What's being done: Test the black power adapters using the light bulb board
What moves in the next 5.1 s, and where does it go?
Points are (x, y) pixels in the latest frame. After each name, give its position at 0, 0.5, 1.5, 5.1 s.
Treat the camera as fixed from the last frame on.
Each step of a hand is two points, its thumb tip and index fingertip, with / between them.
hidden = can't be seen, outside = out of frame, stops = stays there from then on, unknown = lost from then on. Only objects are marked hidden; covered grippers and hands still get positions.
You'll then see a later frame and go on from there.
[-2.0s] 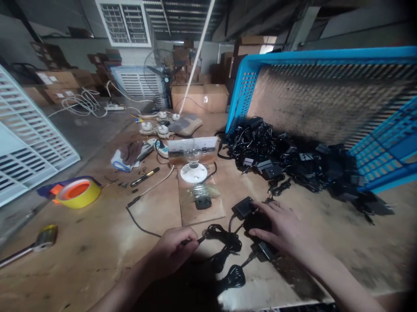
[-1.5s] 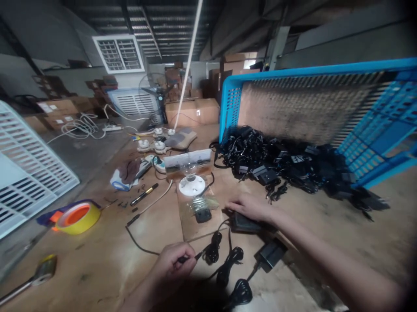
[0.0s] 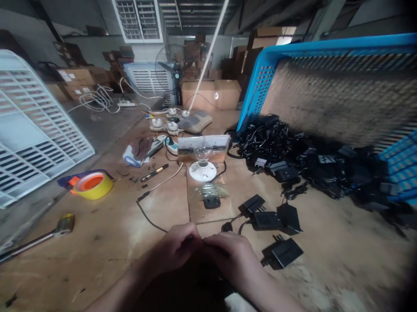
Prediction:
black power adapter: (252, 205) (260, 209) (216, 204) hidden
left hand: (199, 241)/(198, 247) (205, 248)/(207, 253) (202, 241)/(200, 250) (202, 248)/(197, 252)
right hand: (208, 248)/(203, 252) (248, 209)/(257, 203) (220, 202)/(219, 203) (284, 151)/(286, 150)

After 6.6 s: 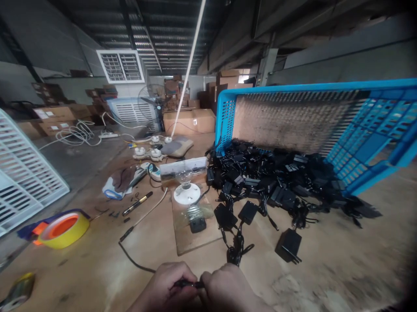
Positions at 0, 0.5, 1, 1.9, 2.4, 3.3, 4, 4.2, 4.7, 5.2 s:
black power adapter: (248, 212) (244, 216) (243, 217) (252, 246) (201, 228) hidden (267, 246) stops
black power adapter: hidden hidden hidden hidden hidden hidden (230, 218) (229, 218) (233, 215) (196, 226)
left hand: (196, 284)/(193, 288) (179, 245)/(177, 255) (177, 242)/(180, 246) (187, 268)/(187, 281) (188, 265)/(187, 279) (195, 284)/(192, 297) (187, 268)/(183, 274) (189, 278)/(186, 285) (187, 288)/(195, 295) (192, 277)/(191, 288)
right hand: (205, 298)/(206, 298) (251, 238)/(245, 237) (262, 222)/(257, 220) (250, 257)/(252, 221) (205, 226)/(205, 206) (241, 225)/(242, 233) (198, 280)/(201, 294) (203, 289)/(201, 295) (235, 221)/(230, 213) (199, 230)/(203, 219)

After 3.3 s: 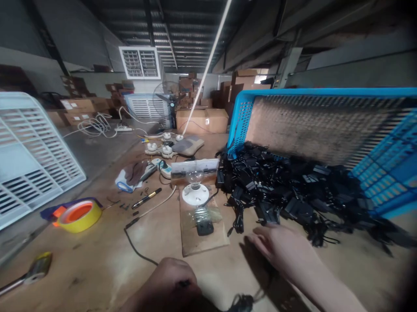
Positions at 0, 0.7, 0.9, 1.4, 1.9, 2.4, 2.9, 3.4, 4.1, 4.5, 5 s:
black power adapter: hidden (244, 228) (243, 227) (247, 225) (206, 231) (207, 229) (275, 259) stops
black power adapter: hidden hidden hidden hidden hidden hidden (237, 209) (249, 224) (234, 224) (210, 231) (209, 232)
left hand: (199, 290)/(195, 302) (192, 272)/(188, 277) (193, 282)/(190, 289) (190, 292)/(198, 300) (196, 282)/(195, 293) (198, 280)/(192, 289) (204, 296)/(198, 305) (193, 266)/(186, 275) (198, 280)/(195, 288) (196, 276)/(195, 283) (196, 280)/(191, 294)
right hand: (251, 235)/(251, 243) (204, 287)/(205, 302) (208, 297)/(205, 303) (246, 230)/(240, 221) (206, 234)/(210, 223) (209, 236)/(212, 224) (231, 207)/(233, 206) (204, 282)/(203, 292) (232, 225)/(230, 210) (215, 230)/(209, 217) (213, 230)/(208, 219)

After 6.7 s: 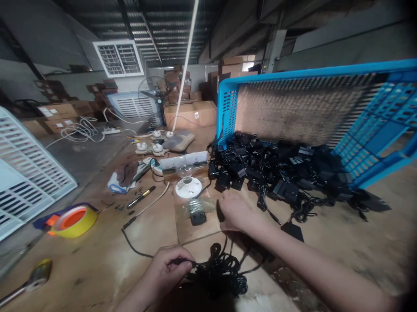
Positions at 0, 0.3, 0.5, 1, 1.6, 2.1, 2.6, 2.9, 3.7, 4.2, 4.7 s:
black test lead with connector: (136, 251) (136, 249) (136, 246) (136, 248) (137, 246) (137, 241) (142, 241) (140, 244) (135, 248) (137, 248) (139, 250)
black power adapter: (292, 233) (292, 233) (292, 233) (292, 233) (292, 233) (292, 233) (292, 233) (370, 278) (245, 212) (243, 214) (240, 218)
black power adapter: (222, 211) (206, 222) (200, 226) (201, 229) (214, 243) hidden hidden hidden hidden hidden hidden
left hand: (194, 259)/(194, 265) (194, 258)/(193, 263) (191, 255)/(188, 268) (189, 255)/(181, 272) (191, 259)/(194, 265) (191, 252)/(189, 258) (191, 252)/(188, 261) (191, 253)/(187, 265) (188, 251)/(185, 258) (191, 260)/(189, 264) (195, 269)/(193, 273)
right hand: (226, 222)/(214, 203) (208, 237)/(198, 202) (203, 242)/(190, 209) (203, 243)/(191, 210) (243, 285)/(235, 250) unknown

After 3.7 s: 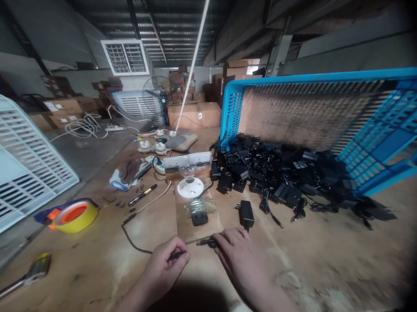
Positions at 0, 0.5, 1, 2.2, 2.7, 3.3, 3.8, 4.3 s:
black power adapter: (246, 213) (244, 216) (241, 220) (203, 222) (256, 234) stops
black power adapter: hidden hidden hidden hidden hidden (239, 203) (227, 215) (204, 216)
left hand: (188, 252)/(184, 258) (190, 260)/(188, 264) (195, 270)/(192, 274) (194, 265)/(185, 277) unknown
right hand: (219, 247)/(213, 240) (205, 258)/(204, 260) (218, 257)/(222, 230) (205, 245)/(197, 209) (270, 211)/(272, 217) (216, 233)/(214, 239) (197, 264)/(196, 261) (211, 216)/(207, 199)

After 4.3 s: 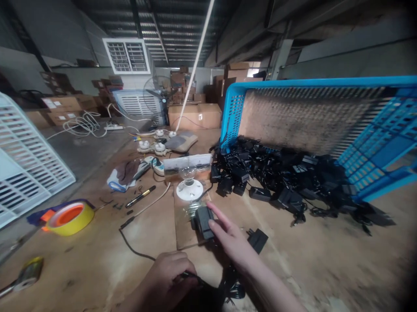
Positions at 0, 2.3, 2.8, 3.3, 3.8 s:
black power adapter: (205, 222) (255, 238) stops
black power adapter: hidden (245, 202) (242, 213) (240, 220) (236, 210)
left hand: (197, 277)/(195, 282) (194, 283)/(192, 280) (192, 269)/(181, 283) unknown
right hand: (211, 221)/(207, 203) (219, 233)/(214, 230) unknown

